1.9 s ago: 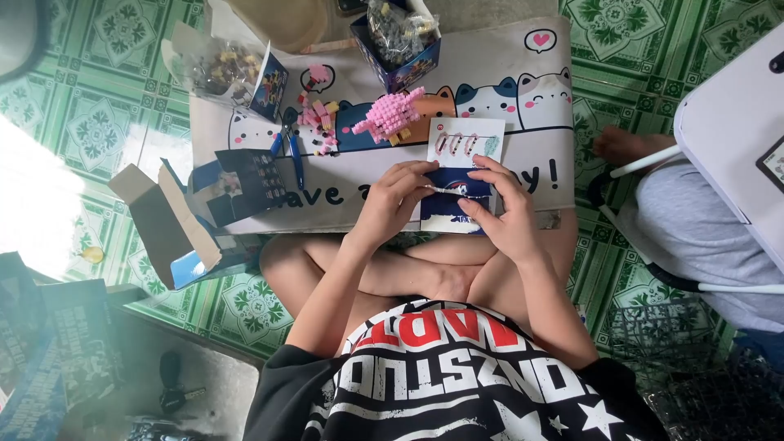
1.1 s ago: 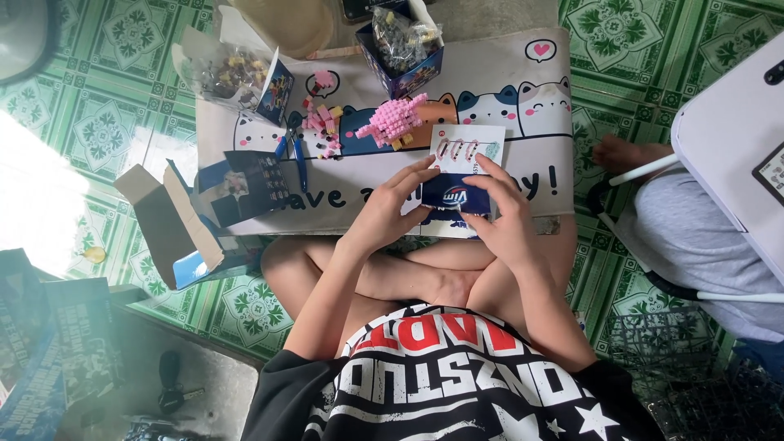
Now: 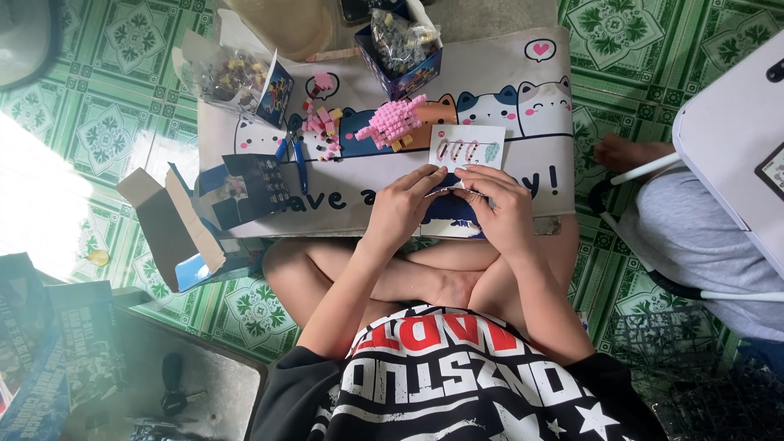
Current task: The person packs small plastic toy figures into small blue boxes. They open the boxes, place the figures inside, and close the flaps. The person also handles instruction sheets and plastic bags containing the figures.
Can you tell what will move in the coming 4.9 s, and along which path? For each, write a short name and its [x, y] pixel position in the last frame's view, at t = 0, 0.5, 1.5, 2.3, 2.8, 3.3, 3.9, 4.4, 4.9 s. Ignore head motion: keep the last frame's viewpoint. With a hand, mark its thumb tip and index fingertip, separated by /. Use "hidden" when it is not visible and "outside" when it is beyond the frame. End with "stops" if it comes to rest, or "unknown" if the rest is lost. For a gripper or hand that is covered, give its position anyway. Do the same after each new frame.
small blue box with torn white flap: [451, 209] [452, 214] [464, 201] [467, 194] [462, 192] [480, 187] [478, 184] [478, 191] [468, 202]
left hand: [437, 191]/[447, 171] [439, 184]/[441, 174] [455, 211]/[457, 177] [461, 229]/[452, 233] [441, 242]/[444, 240] [464, 223]/[453, 178] [446, 196]/[442, 172] [452, 168]/[447, 150] [446, 157]/[432, 166]
right hand: [454, 187]/[461, 190] [462, 176]/[466, 177] [488, 157]/[499, 140] [466, 244]/[471, 206] [484, 236]/[453, 205] [495, 226]/[475, 214] [501, 239]/[469, 214] [474, 174]/[472, 184] [477, 176]/[476, 180]

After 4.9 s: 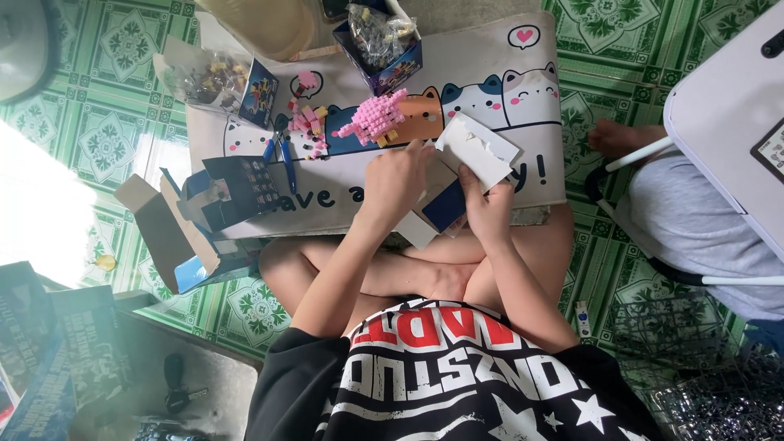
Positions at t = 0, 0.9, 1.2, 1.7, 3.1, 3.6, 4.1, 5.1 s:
small blue box with torn white flap: [453, 194] [432, 202] [436, 198] [435, 194] [440, 185] [446, 190] stops
left hand: [429, 150]/[416, 160] [397, 198]/[391, 159] [392, 168]/[401, 180] [398, 175]/[373, 188] [406, 182]/[416, 137] [425, 165]/[425, 160] [437, 164]/[432, 146] [438, 235]/[442, 153]
right hand: [460, 167]/[461, 171] [471, 195]/[456, 136] [472, 174]/[468, 160] [468, 163]/[464, 153] [474, 189]/[462, 133] [461, 161]/[459, 153] [460, 160]/[456, 149] [460, 231]/[454, 163]

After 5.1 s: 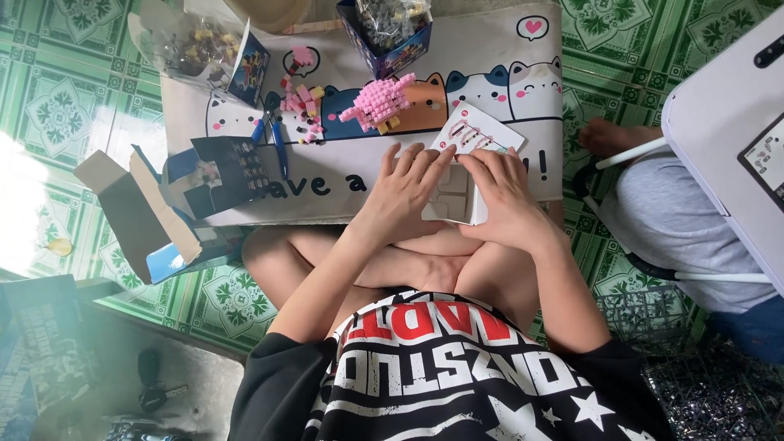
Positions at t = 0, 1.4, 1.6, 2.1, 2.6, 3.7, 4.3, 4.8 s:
small blue box with torn white flap: [451, 190] [433, 190] [436, 187] [439, 193] [438, 192] [434, 185] [423, 181] [432, 150]
pink brick figure: [380, 102] [375, 106] [381, 90] [439, 189] [436, 195] [439, 182] [428, 184] [435, 158]
left hand: [437, 230]/[450, 146] [394, 123]/[354, 56] [395, 120]/[365, 63] [444, 213]/[444, 164] [436, 214]/[429, 172] [440, 200]/[426, 173] [292, 134]/[280, 105] [312, 87]/[280, 64]
right hand: [461, 226]/[459, 156] [435, 236]/[478, 145] [438, 230]/[475, 145] [434, 235]/[484, 135] [435, 238]/[481, 138] [420, 230]/[486, 147] [417, 227]/[483, 146] [410, 197]/[492, 129]

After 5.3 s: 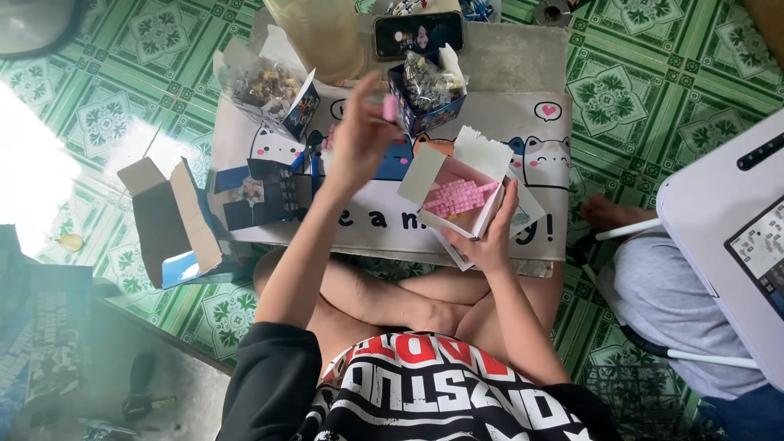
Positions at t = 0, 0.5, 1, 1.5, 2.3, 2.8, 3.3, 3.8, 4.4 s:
small blue box with torn white flap: [462, 194] [465, 197] [467, 196] [462, 197] [422, 335] [400, 277] [407, 273] stops
pink brick figure: [461, 198] [460, 199] [464, 199] [462, 200] [428, 333] [403, 273] [409, 266] stops
small pink brick piece: [390, 108] [446, 172] hidden hidden hidden hidden hidden hidden hidden
bunch of loose pink and yellow bricks: [354, 145] [354, 145] [354, 145] [351, 145] [384, 164] [385, 206] [404, 250] [406, 268] [408, 284]
left hand: [389, 133]/[375, 76] [438, 171]/[461, 158] [433, 195]/[459, 183] [375, 145]/[332, 114] [396, 166]/[400, 152] [401, 201]/[407, 199] [409, 249]/[416, 247] [418, 258]/[420, 255] [390, 262]/[410, 256]
right hand: [445, 229]/[511, 181] [441, 228]/[512, 179] [444, 228]/[513, 178] [441, 232]/[508, 180] [441, 380]/[438, 301] [400, 303]/[420, 255] [388, 289]/[418, 253] stops

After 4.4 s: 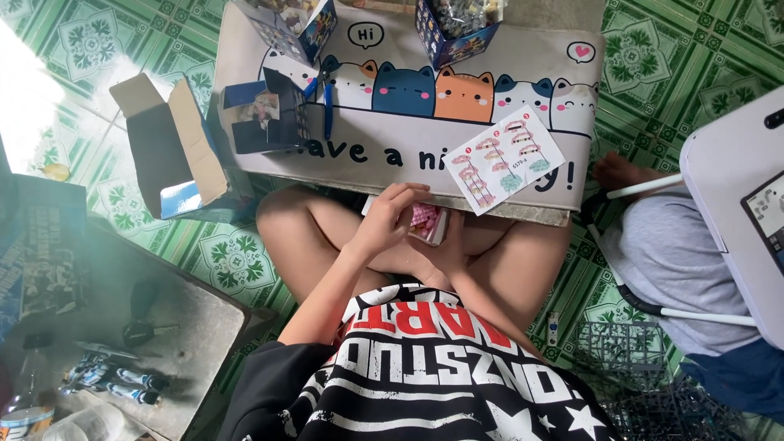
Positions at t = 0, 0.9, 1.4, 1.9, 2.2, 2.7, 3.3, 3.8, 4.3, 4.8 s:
small blue box with torn white flap: [424, 224] [407, 212] [571, 59] [567, 77] [563, 82] [561, 78] [548, 82] [556, 81] [558, 85] [569, 80]
pink brick figure: [423, 218] [413, 210] [563, 70] [555, 89] [559, 89] hidden hidden hidden hidden hidden
left hand: [407, 203]/[430, 197] [305, 193]/[312, 172] [415, 167]/[418, 139] [532, 123]/[534, 75] [527, 148]/[532, 88] [539, 131]/[533, 89] [539, 95]/[513, 39] [540, 116]/[534, 73] [524, 124]/[543, 97] [529, 114]/[552, 90]
right hand: [398, 240]/[437, 202] [421, 255]/[448, 161] [524, 106]/[622, 52] [547, 119]/[634, 66] [589, 99]/[621, 63] [574, 107]/[584, 73] [605, 69]/[617, 53] [553, 109]/[551, 86] [526, 127]/[538, 98] [538, 123]/[551, 105]

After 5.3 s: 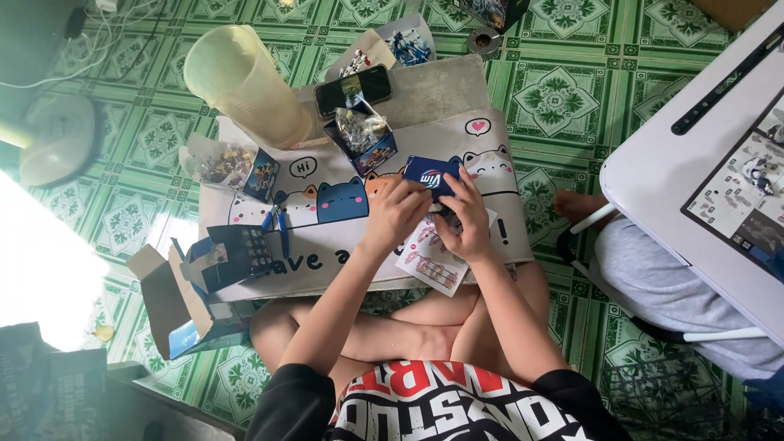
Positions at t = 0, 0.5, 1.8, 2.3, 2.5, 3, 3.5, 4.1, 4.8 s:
small blue box with torn white flap: [431, 181] [436, 185] [432, 114] [410, 97] [413, 90] stops
left hand: [431, 200]/[429, 197] [429, 221]/[429, 199] [377, 212]/[374, 209] [354, 212]/[354, 211] [345, 188]/[324, 168] [346, 150]/[328, 129] [346, 150]/[335, 124] [370, 164]/[310, 133] [372, 176]/[301, 136]
right hand: [432, 213]/[436, 198] [436, 216]/[435, 206] [447, 116]/[476, 96] [441, 118]/[458, 84] [445, 126]/[463, 91] [367, 160]/[373, 140] [380, 135]/[379, 134] [361, 153]/[376, 106] [404, 154]/[396, 119]

